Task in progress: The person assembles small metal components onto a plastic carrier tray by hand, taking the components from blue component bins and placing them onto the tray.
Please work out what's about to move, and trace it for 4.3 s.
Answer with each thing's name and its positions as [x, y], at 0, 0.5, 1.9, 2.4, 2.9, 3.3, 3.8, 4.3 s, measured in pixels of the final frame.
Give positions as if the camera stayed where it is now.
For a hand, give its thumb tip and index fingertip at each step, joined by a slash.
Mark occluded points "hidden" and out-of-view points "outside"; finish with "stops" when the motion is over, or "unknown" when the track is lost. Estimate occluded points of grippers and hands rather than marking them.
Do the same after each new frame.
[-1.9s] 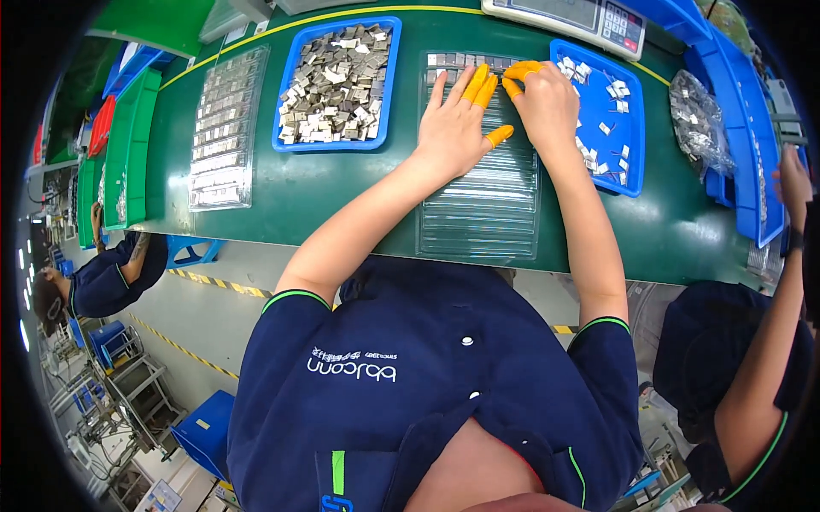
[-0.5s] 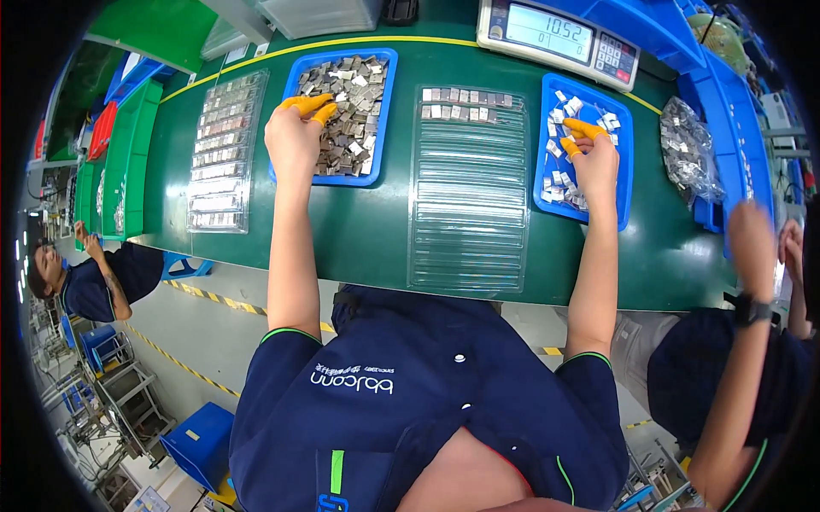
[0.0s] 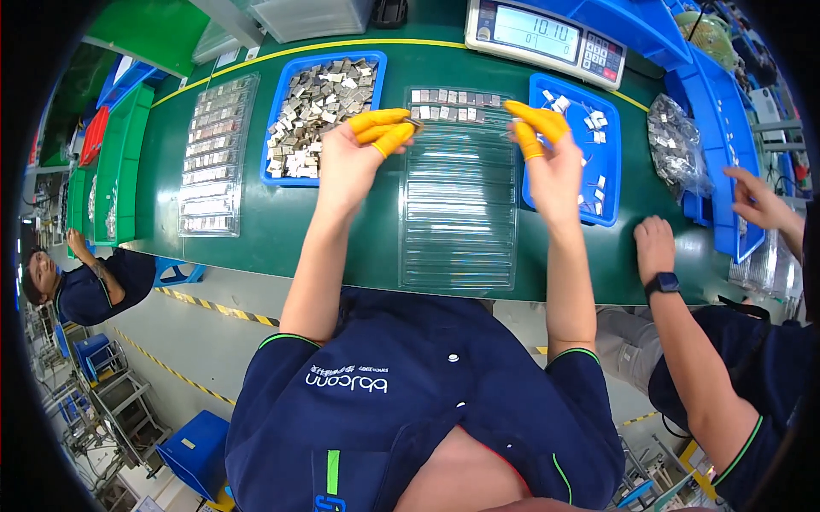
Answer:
small metal connector shell: [415, 125] [449, 144] [446, 209] [457, 217] [495, 119] stops
white plastic connector insert: [509, 108] [469, 143] [459, 211] [463, 220] hidden hidden hidden hidden
white plastic connector insert: hidden hidden hidden hidden hidden hidden [566, 156] [582, 151]
left hand: [402, 130]/[402, 114] [437, 152]/[440, 139] [437, 207]/[443, 190] [444, 217]/[452, 203] [385, 176]/[388, 151] [324, 187]/[320, 167] [344, 139]/[335, 124] [351, 139]/[352, 120]
right hand: [518, 129]/[516, 108] [477, 150]/[482, 132] [463, 216]/[457, 188] [464, 231]/[460, 208] [504, 128]/[509, 119] [529, 123]/[531, 113] [573, 170]/[581, 163] [578, 154]/[588, 141]

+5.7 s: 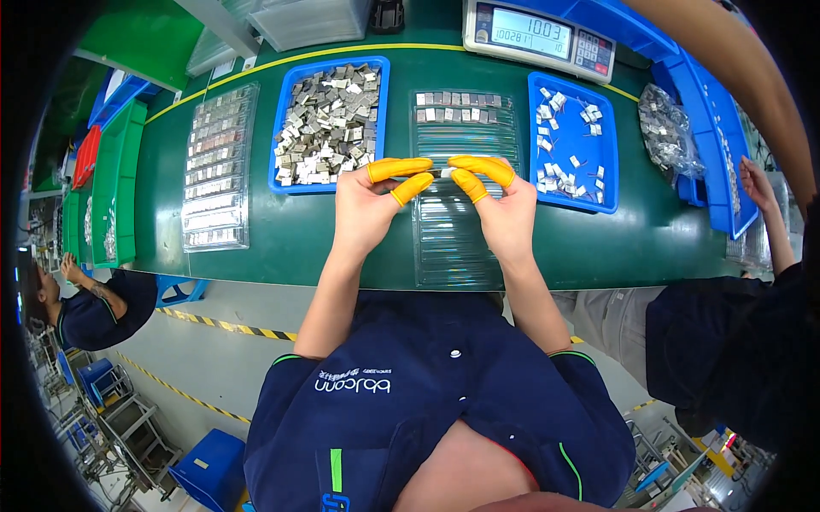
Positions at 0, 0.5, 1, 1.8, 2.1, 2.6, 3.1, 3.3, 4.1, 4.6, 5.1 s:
small metal connector shell: [434, 173] [427, 182] [434, 230] [421, 184] [429, 180] [449, 204] [485, 126] [496, 110] [503, 117] hidden hidden
left hand: [425, 183]/[424, 165] [417, 192]/[417, 174] [425, 233]/[429, 210] [409, 185]/[420, 171] [417, 186]/[420, 168] [433, 206]/[437, 192] [470, 122]/[469, 109] [479, 106]/[480, 93] [503, 154]/[493, 110] [503, 161]/[496, 117] [502, 154]/[497, 103]
right hand: [456, 181]/[456, 164] [453, 190]/[450, 173] [443, 231]/[443, 213] [439, 185]/[447, 160] [444, 186]/[443, 169] [455, 218]/[450, 208] [500, 148]/[504, 130] [517, 125]/[516, 111] [513, 125]/[512, 124] [511, 134]/[512, 129] [564, 139]/[571, 125]

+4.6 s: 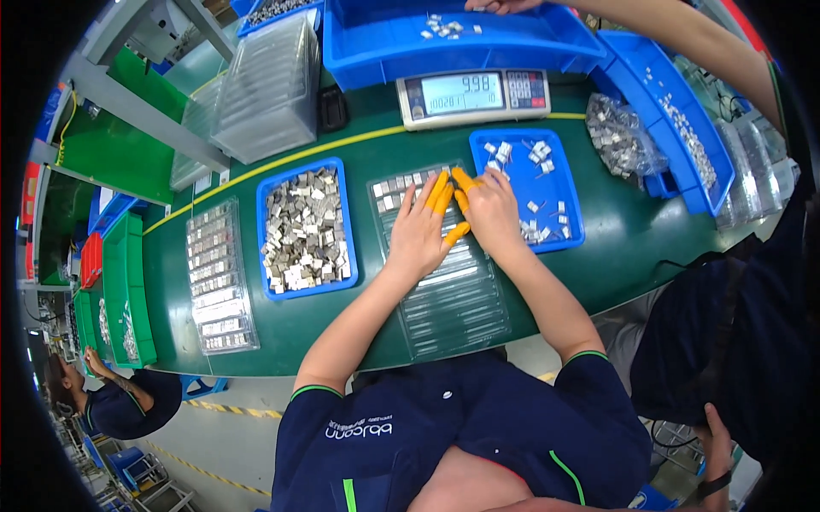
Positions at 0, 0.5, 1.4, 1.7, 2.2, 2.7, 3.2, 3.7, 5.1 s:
small metal connector shell: hidden hidden hidden hidden hidden hidden [294, 217] [342, 218] [410, 291]
white plastic connector insert: hidden hidden hidden hidden hidden hidden hidden [460, 211] [418, 291]
left hand: [465, 226]/[450, 186] [460, 222]/[444, 176] [301, 236]/[291, 224] [303, 236]/[295, 228] [303, 232]/[298, 221] [289, 226]/[285, 217] [289, 227]/[284, 216] [335, 231]/[328, 209] [400, 293]/[402, 279]
right hand: [466, 198]/[467, 193] [518, 186]/[522, 170] [513, 220]/[520, 204] [512, 219]/[520, 210] [507, 217]/[516, 210] [508, 214]/[513, 205] [508, 217]/[513, 203] [465, 221]/[467, 206] [414, 295]/[412, 279]

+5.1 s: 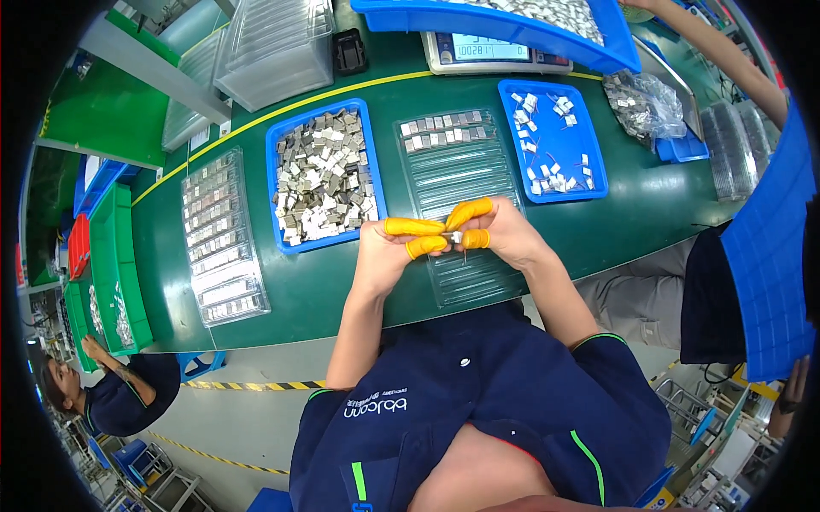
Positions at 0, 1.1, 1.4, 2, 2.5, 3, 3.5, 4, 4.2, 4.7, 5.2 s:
small metal connector shell: [447, 237] [415, 164] stops
small metal connector shell: hidden hidden hidden hidden hidden [308, 166] [338, 165] [431, 168] [440, 178] [407, 182] [398, 170]
white plastic connector insert: hidden hidden hidden hidden hidden [550, 151] [537, 155] [474, 168] [465, 171] [456, 175] [444, 183]
left hand: [437, 239]/[438, 225] [398, 233]/[393, 216] [383, 235]/[378, 221] [316, 194]/[304, 181] [302, 189]/[300, 174] [302, 180]/[300, 163] [338, 175]/[326, 157] [425, 178]/[426, 159] [432, 186]/[431, 167] [390, 195]/[400, 178] [384, 186]/[397, 169]
right hand: [454, 240]/[449, 224] [429, 168]/[428, 156] [433, 167]/[426, 157] [541, 174]/[547, 159] [547, 174]/[546, 161] [552, 168]/[558, 153] [539, 165]/[543, 150] [485, 175]/[484, 155] [477, 179]/[476, 157] [462, 185]/[461, 166] [453, 190]/[451, 172]

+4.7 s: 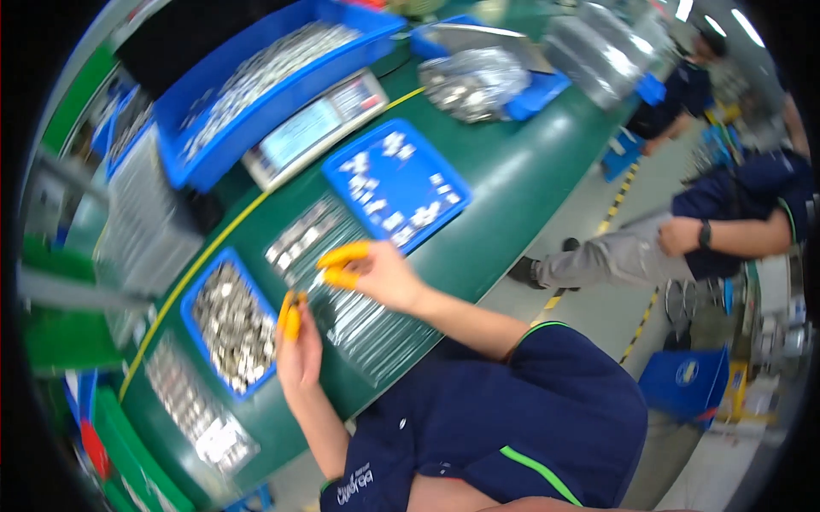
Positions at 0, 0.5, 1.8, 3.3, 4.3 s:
small metal connector shell: [296, 297] [287, 289] [316, 294] [322, 307] [294, 275]
white plastic connector insert: [319, 276] [313, 289] [327, 287] [332, 298] hidden
left hand: [288, 316]/[290, 296] [282, 309]/[286, 289] [325, 309]/[311, 290] [327, 313]/[325, 300] [306, 333]/[299, 320]
right hand: [328, 282]/[320, 265] [322, 292]/[315, 276] [332, 284]/[325, 278] [344, 300]/[335, 282] [314, 268]/[308, 258]

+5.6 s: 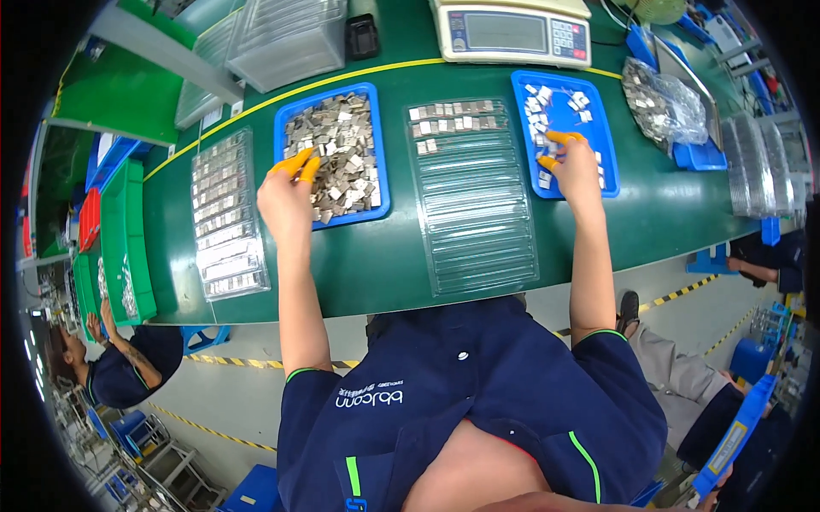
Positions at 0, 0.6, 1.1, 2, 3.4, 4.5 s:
small metal connector shell: hidden [349, 156] [375, 161] [444, 209] [448, 144] [440, 146]
white plastic connector insert: hidden [555, 136] [513, 156] [452, 207] hidden hidden
left hand: [311, 164]/[303, 156] [339, 170]/[332, 155] [371, 178]/[364, 156] [434, 222]/[434, 201] [397, 223]/[391, 211] [339, 170]/[328, 158]
right hand: [550, 160]/[555, 143] [552, 144]/[561, 129] [514, 166]/[513, 150] [465, 213]/[463, 194] [460, 144]/[458, 134] [565, 174]/[574, 162]

